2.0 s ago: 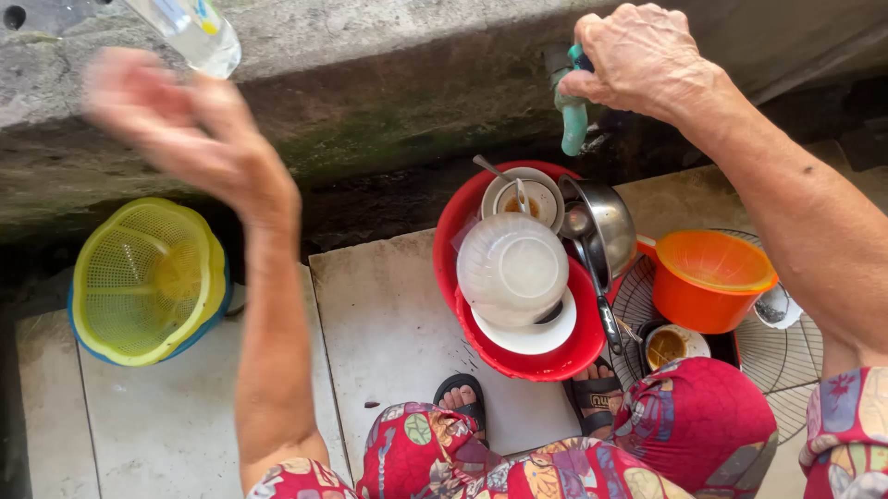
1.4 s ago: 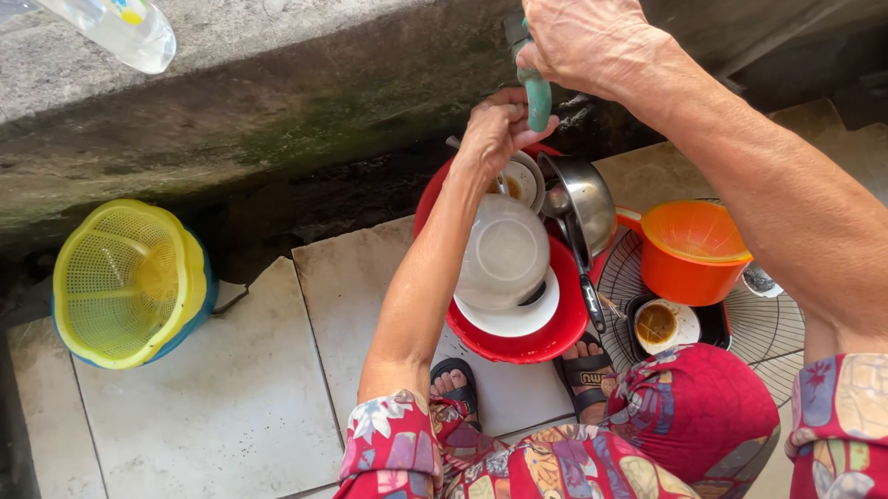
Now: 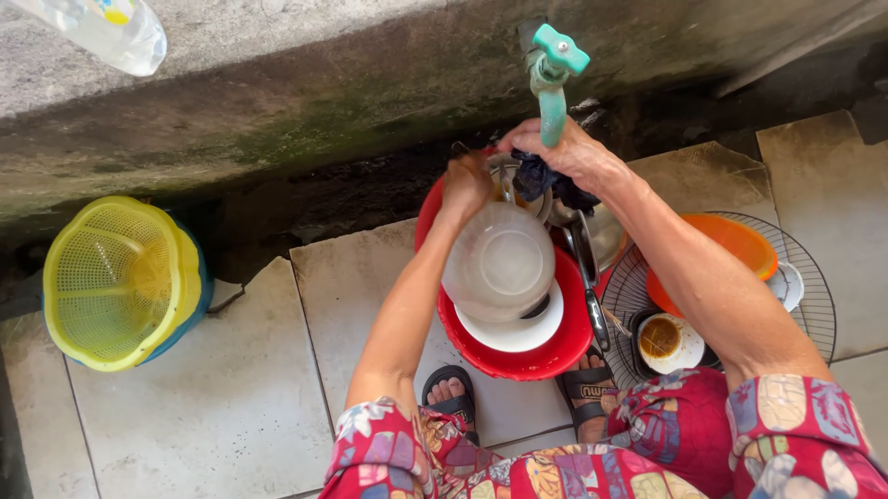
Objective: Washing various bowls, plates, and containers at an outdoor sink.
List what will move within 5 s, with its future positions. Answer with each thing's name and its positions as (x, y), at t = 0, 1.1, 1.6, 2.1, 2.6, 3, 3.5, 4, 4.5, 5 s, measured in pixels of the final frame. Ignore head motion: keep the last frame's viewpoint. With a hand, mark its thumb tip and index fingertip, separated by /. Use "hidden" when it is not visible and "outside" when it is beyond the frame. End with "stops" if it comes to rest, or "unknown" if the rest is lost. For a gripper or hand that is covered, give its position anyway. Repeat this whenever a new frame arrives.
small white soup bowl: (502, 177) (510, 192) (494, 190) (484, 187) (472, 172) (453, 183) (385, 230) (295, 248) (238, 250) outside
translucent plastic bowl: (499, 262) (499, 262) (499, 262) (499, 259) (495, 271) (503, 281) (465, 305) (186, 92) stops
dark dishcloth: (544, 180) (542, 196) (541, 200) (556, 225) (553, 233) (567, 241) (573, 231) (561, 211) (532, 154) (579, 166)
left hand: (483, 172)/(483, 166) (498, 194)/(497, 187) (469, 186)/(470, 182) (455, 188)/(459, 179) (442, 179)/(441, 168) (421, 186)/(427, 180) (370, 252)/(366, 243) (292, 271)/(278, 259) (235, 274)/(221, 261) outside
right hand: (509, 143)/(502, 147) (499, 165)/(497, 163) (500, 173)/(498, 169) (498, 222)/(508, 205) (508, 254)/(498, 221) (510, 233)/(512, 216) (511, 221)/(518, 218) (516, 205)/(520, 204) (518, 138)/(507, 128) (547, 118)/(533, 105)

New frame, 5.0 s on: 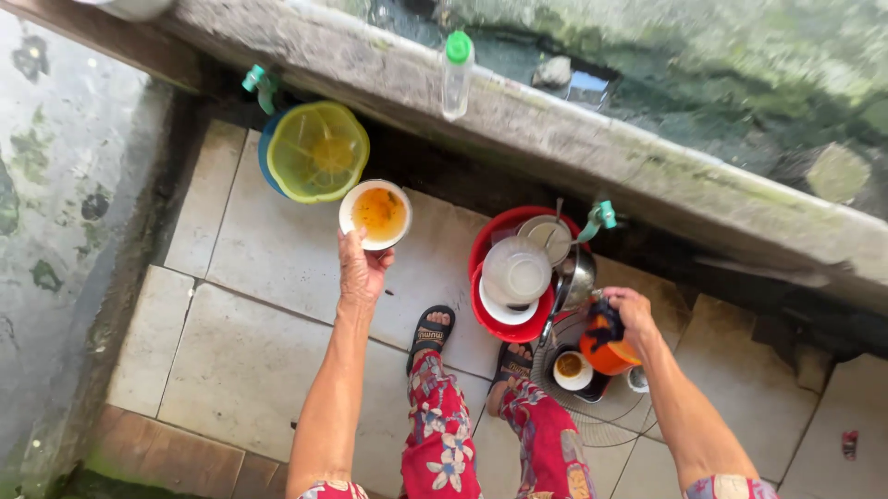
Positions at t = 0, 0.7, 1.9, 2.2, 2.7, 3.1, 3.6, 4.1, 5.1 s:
small white soup bowl: (376, 213) outside (459, 243) (540, 278) (568, 272) (562, 271) (568, 278) (560, 287) (574, 316)
stainless steel bowl: (576, 277) (576, 277) (576, 277) (576, 277) (603, 306) (585, 308) (599, 317) (627, 322) (576, 280)
dark dishcloth: (605, 323) (673, 395) (651, 331) (611, 324) (596, 313) (609, 319) hidden hidden (632, 309)
left hand: (364, 223)/(357, 221) outside (452, 242)/(442, 249) (536, 274)/(523, 267) (568, 273)/(558, 261) (557, 264)/(554, 257) (560, 273)/(563, 268) (554, 276)/(555, 275) (544, 267)/(548, 263)
right hand: (607, 298)/(605, 286) (675, 370)/(664, 355) (648, 309)/(644, 297) (619, 302)/(617, 295) (590, 298)/(605, 297) (580, 302)/(602, 292) (617, 304)/(623, 303) (654, 314)/(662, 312) (629, 283)/(634, 277)

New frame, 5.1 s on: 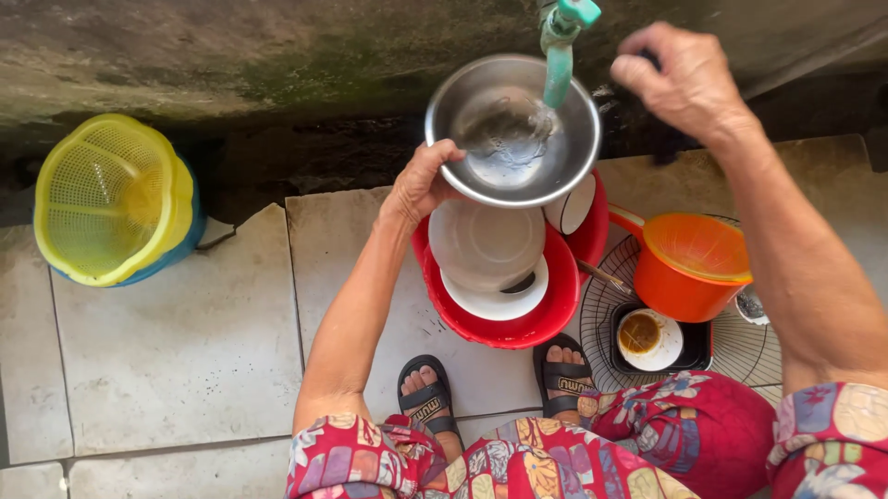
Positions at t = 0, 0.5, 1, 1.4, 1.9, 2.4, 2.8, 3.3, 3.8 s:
green tap handle: (579, 10) (590, 15) (577, 14) (570, 12) (558, 18) (560, 15) (558, 5) (553, 13) hidden
stainless steel bowl: (512, 130) (506, 141) (525, 149) (511, 146) (496, 154) (494, 153) (493, 142) (492, 139) (484, 138)
dark dishcloth: (663, 118) (638, 33) (641, 53) (634, 32) (604, 38) (616, 68) (610, 60) (614, 86) (586, 133)
left hand: (455, 152)/(466, 145) (450, 156)/(460, 151) (472, 155)/(464, 150) (465, 159)/(477, 156) (461, 164)/(471, 159) (465, 162)/(474, 158) (458, 158)/(468, 152) stops
right hand: (620, 67)/(627, 52) (588, 26)/(644, 12) (609, 3)/(661, 4) (606, 48)/(642, 9) (587, 60)/outside (591, 66)/outside (587, 59)/outside (577, 61)/(606, 24) (584, 61)/(585, 54)

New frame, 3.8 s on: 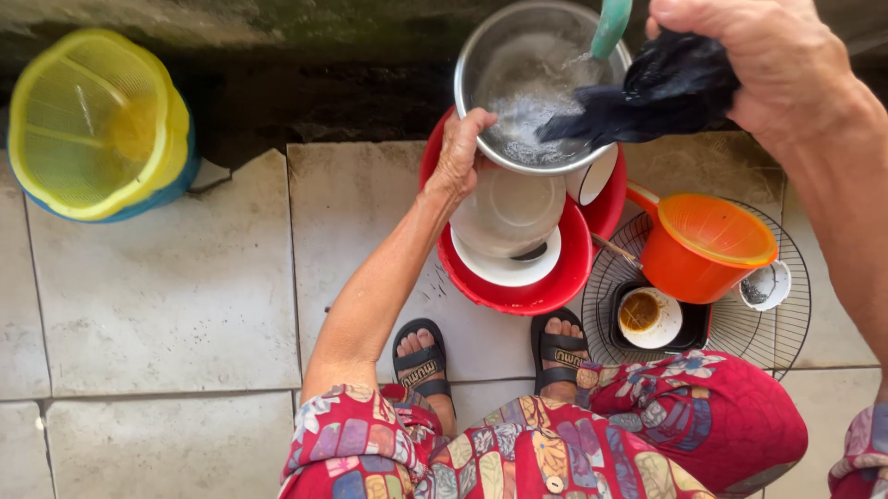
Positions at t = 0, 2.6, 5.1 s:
stainless steel bowl: (541, 87) (458, 127) (607, 84)
dark dishcloth: (655, 94) (606, 120) (522, 60)
left hand: (486, 118)/(495, 111) (393, 143)/(410, 61) (553, 95)/(549, 73)
right hand: (672, 9)/(672, 2) (648, 52)/(644, 58) unknown

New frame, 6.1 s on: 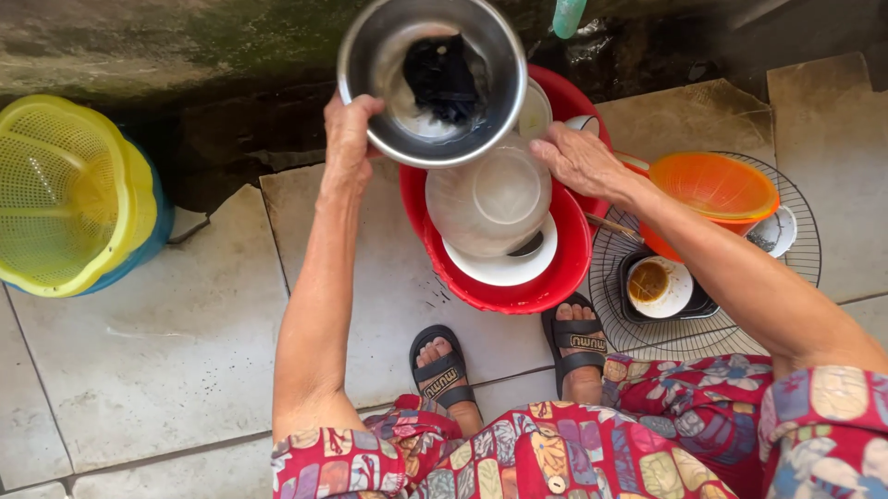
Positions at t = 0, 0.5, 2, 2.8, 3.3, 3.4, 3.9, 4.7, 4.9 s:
translucent plastic bowl: (488, 197) (488, 191) (536, 97) hidden hidden hidden hidden hidden hidden
stainless steel bowl: (431, 78) (413, 78) (419, 82) (493, 82) (480, 88) (482, 89) (481, 85) (500, 108) (500, 108)
white bowl with brown sauce: (659, 287) (659, 287) (659, 287) (659, 287) (659, 287) (669, 255) (696, 270) (671, 203) (572, 201)
left hand: (373, 106)/(371, 81) (351, 105)/(356, 87) (361, 104)/(362, 88) (421, 90)/(418, 83) (419, 98)/(402, 73) (424, 101)/(406, 75) (424, 96)/(383, 59) (571, 192)/(581, 171) (527, 187)/(546, 174)
right hand: (533, 145)/(543, 147) (499, 134)/(522, 133) (526, 173)/(534, 144) (614, 154)/(606, 125) (672, 265)/(685, 267) (666, 265)/(675, 259) (696, 283)/(687, 271) (659, 193)/(649, 175) (615, 197)/(596, 176)

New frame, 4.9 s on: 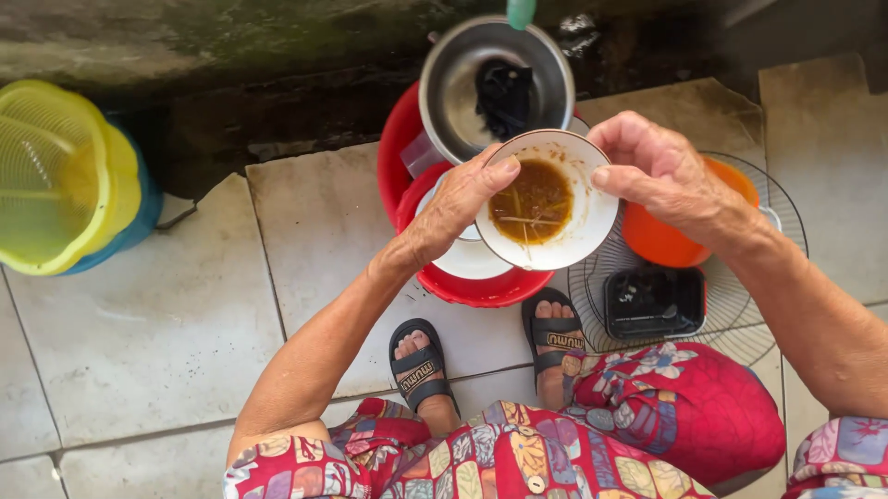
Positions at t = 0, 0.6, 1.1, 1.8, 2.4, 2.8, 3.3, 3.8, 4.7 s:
white bowl with brown sauce: (547, 198) (422, 177) (409, 165) (422, 161) (436, 163) (524, 159) (600, 167) (526, 151) (410, 162)
black plastic tray: (653, 301) (653, 301) (653, 301) (653, 301) (653, 301) (653, 301) (653, 301) (653, 301) (681, 90)
left hand: (510, 168)/(532, 153) (466, 166)/(481, 151) (439, 149)/(459, 136) (417, 144)/(449, 136) (414, 145)/(433, 140) (469, 135)/(491, 103) (533, 143)/(557, 120) (461, 121)/(481, 107) (378, 121)/(406, 99)
right hand: (604, 182)/(585, 158) (555, 139)/(503, 153) (558, 94)/(473, 127) (519, 201)/(525, 185) (554, 196)/(567, 198) (603, 136)/(608, 100) (670, 114)/(581, 114) (689, 278)/(723, 270) (803, 100)/(810, 89)

